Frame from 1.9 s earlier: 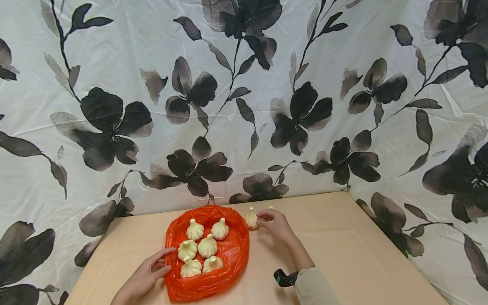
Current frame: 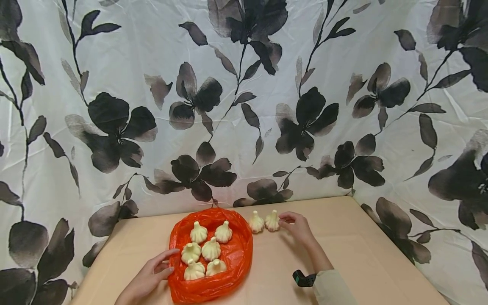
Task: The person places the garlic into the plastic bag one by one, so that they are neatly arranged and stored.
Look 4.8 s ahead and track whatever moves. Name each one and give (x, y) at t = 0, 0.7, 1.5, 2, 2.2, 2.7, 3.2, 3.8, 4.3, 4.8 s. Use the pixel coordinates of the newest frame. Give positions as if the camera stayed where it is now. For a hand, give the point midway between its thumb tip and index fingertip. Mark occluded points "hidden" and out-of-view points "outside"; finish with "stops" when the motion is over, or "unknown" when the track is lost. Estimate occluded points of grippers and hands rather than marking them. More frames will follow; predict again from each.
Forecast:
white garlic bulb: (272, 222) (272, 222) (271, 219) (273, 220) (273, 221) (272, 227) (272, 226) (262, 225) (256, 226) (245, 229)
right hand: (278, 221) (275, 213) (272, 213) (272, 213) (272, 213) (272, 218) (271, 217) (263, 216) (256, 218) (243, 220)

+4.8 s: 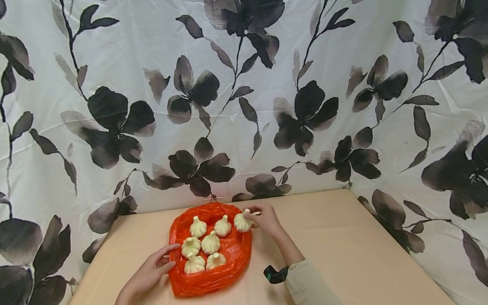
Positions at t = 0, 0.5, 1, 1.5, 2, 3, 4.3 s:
white garlic bulb: (243, 222) (232, 228) (232, 236) (229, 236) stops
right hand: (242, 213) (231, 219) (229, 228) (226, 228) (224, 228) (233, 218) (255, 219)

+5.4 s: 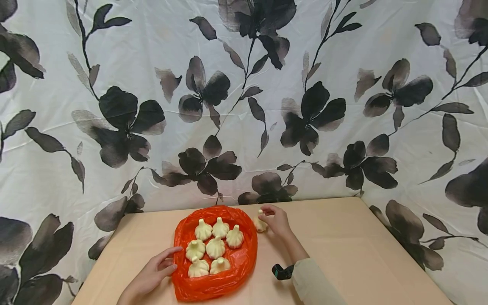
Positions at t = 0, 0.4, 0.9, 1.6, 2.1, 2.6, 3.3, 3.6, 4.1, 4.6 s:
white garlic bulb: (260, 223) (261, 222) (260, 222) (262, 223) (271, 224) (270, 222) (256, 232) (249, 237) (244, 249) (249, 248)
right hand: (258, 214) (258, 215) (259, 216) (262, 217) (266, 216) (264, 214) (251, 220) (244, 225) (238, 235) (239, 239)

